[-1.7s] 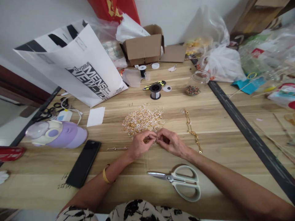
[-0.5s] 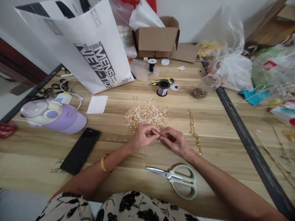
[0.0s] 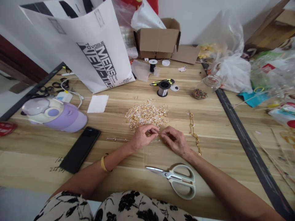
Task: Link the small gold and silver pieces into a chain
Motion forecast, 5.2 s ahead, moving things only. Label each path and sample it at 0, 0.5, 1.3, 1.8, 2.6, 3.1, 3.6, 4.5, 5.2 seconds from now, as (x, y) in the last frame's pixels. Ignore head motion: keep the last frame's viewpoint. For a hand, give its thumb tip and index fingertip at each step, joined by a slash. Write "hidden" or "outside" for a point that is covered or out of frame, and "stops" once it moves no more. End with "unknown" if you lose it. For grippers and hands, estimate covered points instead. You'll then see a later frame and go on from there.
left hand: (157, 134)/(159, 132) (158, 142)/(155, 141) (158, 136)/(155, 138) (158, 134)/(157, 137) (155, 131)/(158, 131) (154, 129)/(155, 130) (155, 130)/(153, 132) (157, 126)/(156, 129) (157, 126)/(157, 128)

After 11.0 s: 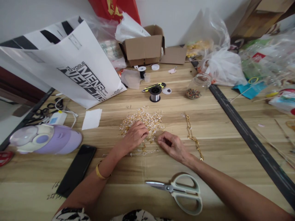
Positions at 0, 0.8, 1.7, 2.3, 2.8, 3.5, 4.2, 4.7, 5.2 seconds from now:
small metal piece: hidden hidden hidden hidden hidden hidden hidden (152, 131) (155, 137)
left hand: (149, 134)/(148, 137) (152, 135)/(151, 137) (155, 139)/(155, 138) (153, 137)/(156, 138) (150, 137)/(151, 138) (148, 136)/(149, 137) (151, 133)/(151, 135) (152, 132)/(152, 134) (157, 139)/(156, 138)

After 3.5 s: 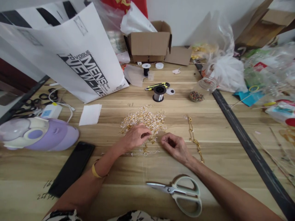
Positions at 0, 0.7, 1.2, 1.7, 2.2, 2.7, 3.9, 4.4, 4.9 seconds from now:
small metal piece: hidden hidden (156, 132) (159, 138) (161, 140) stops
left hand: (150, 136)/(152, 137) (154, 133)/(153, 136) (155, 132)/(155, 135) (161, 140)/(159, 139) (162, 142)/(161, 140) (162, 143)/(161, 141) stops

